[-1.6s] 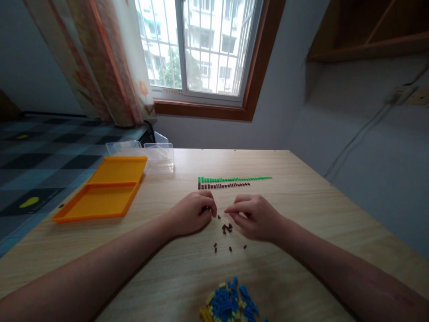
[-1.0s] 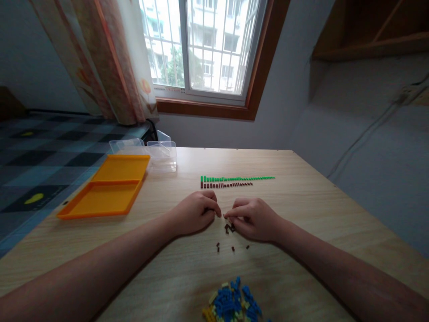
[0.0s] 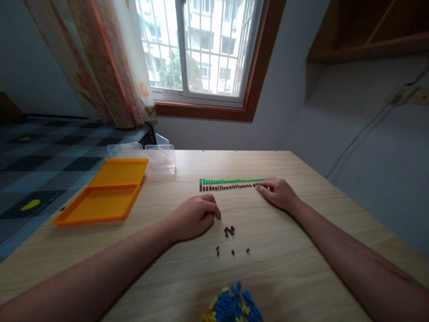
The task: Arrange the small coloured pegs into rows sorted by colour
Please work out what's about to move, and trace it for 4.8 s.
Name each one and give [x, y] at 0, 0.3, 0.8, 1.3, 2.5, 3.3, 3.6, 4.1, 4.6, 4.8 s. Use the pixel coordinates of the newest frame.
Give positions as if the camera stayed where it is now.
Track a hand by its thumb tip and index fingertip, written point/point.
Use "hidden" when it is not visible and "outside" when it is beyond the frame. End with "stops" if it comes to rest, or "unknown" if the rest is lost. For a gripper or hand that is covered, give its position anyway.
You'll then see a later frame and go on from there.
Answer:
small brown peg: hidden hidden [232, 228] [231, 228] [236, 222] [241, 212] [241, 209] [261, 188] [255, 184] [256, 185]
small brown peg: hidden hidden [227, 229] [227, 230] [221, 223] [221, 219] stops
left hand: [209, 216]/[220, 222] [209, 217]/[220, 222] [211, 219]/[221, 224] [217, 231]/[230, 233] [219, 222]/[222, 224] [217, 217]/[222, 222] stops
right hand: [259, 187]/[254, 186] [259, 187]/[253, 187] [258, 193]/[251, 192] [240, 229]/[230, 231] [241, 222]/[237, 226] [246, 212]/[242, 215] [248, 212]/[243, 214] [263, 188]/[260, 191] [259, 185]/[256, 187] [260, 186]/[255, 186]

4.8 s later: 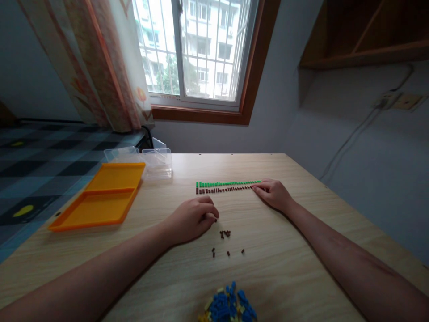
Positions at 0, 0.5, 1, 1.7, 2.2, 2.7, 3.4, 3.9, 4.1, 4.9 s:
small brown peg: [216, 221] [216, 221] [216, 220] [216, 221] [218, 220] [252, 197] [254, 187] stops
left hand: [212, 217]/[217, 222] [212, 217]/[217, 222] [211, 217]/[217, 222] [205, 217]/[212, 225] [205, 214]/[214, 220] [205, 215]/[213, 220] [205, 215]/[213, 220] [205, 216]/[213, 221] [205, 216]/[214, 222] [219, 235]/[224, 236]
right hand: [255, 188]/[251, 188] [255, 188]/[251, 189] [255, 187]/[251, 188] [243, 201]/[237, 201] [228, 222]/[219, 222] [255, 198]/[253, 200] [256, 187]/[255, 189] [256, 187]/[255, 188] [256, 187]/[255, 188] [235, 233]/[231, 232]

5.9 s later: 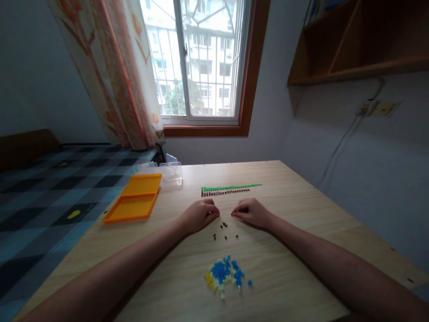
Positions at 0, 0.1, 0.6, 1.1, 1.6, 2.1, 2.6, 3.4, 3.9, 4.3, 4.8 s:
small brown peg: [232, 215] [240, 210] [256, 191] [251, 190] [250, 188] stops
small brown peg: [219, 216] [217, 214] [216, 214] [216, 214] [216, 214] [216, 214] [216, 214] [219, 214] [238, 200] [253, 189] [253, 189]
left hand: [218, 214]/[219, 217] [218, 213]/[218, 217] [213, 206]/[214, 210] [212, 207]/[210, 212] [210, 210]/[205, 219] [212, 210]/[204, 219] [213, 210]/[206, 218] [212, 214]/[204, 221] stops
right hand: [234, 215]/[233, 216] [243, 209]/[241, 211] [256, 192]/[255, 192] [252, 190]/[251, 191] [251, 189]/[250, 190] [250, 190]/[250, 190] [251, 190]/[250, 188] [224, 217]/[219, 219] [241, 201]/[240, 203] [256, 191]/[256, 193] [255, 190]/[254, 191]

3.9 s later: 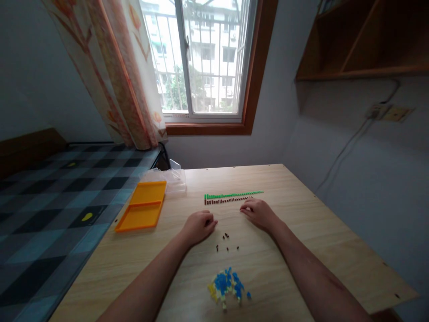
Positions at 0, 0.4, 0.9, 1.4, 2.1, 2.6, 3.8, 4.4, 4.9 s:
small brown peg: [241, 210] [255, 198] stops
left hand: [215, 222]/[207, 228] [215, 222]/[207, 228] [215, 222]/[208, 229] [216, 222]/[208, 229] [223, 234]/[211, 236] [221, 236]/[211, 236] [216, 233]/[209, 236] stops
right hand: [243, 209]/[242, 212] [258, 198]/[257, 199] [257, 197]/[256, 198] [256, 197]/[256, 198] [233, 232]/[229, 235] [231, 233]/[225, 238] [229, 234]/[225, 237] [231, 222]/[225, 223] [230, 230]/[228, 231]

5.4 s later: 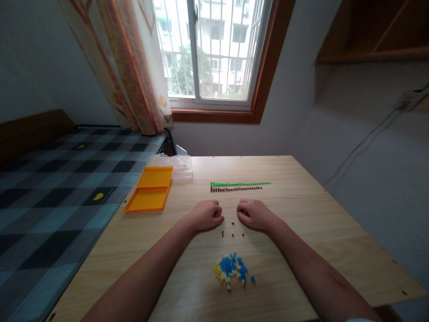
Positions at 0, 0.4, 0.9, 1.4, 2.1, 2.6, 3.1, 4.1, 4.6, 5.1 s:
small brown peg: [237, 211] [242, 206] [241, 204] [243, 208] [255, 192] [264, 187] stops
right hand: [240, 214]/[241, 217] [243, 206]/[243, 209] [243, 205]/[240, 204] [245, 208]/[242, 206] [257, 193]/[254, 195] [266, 189]/[264, 187] [265, 187]/[263, 187] [235, 207]/[234, 209] [227, 218]/[225, 219] [228, 213]/[227, 216]

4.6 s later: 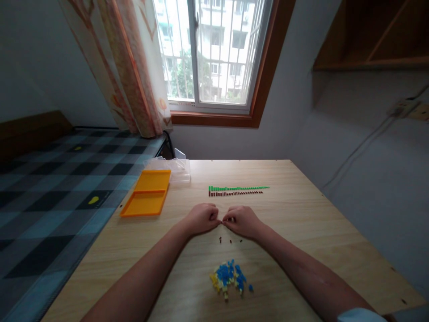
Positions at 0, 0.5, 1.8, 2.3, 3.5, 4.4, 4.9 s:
small brown peg: [222, 222] [223, 220] [264, 192] stops
small brown peg: [231, 228] [231, 228] [231, 228] [231, 228] [229, 228] [268, 191] [266, 191]
right hand: [225, 223]/[223, 224] [226, 219]/[225, 221] [265, 191]/[264, 193] [266, 191]/[264, 192] [233, 229]/[229, 231] [269, 192]/[267, 192] [268, 191]/[266, 193]

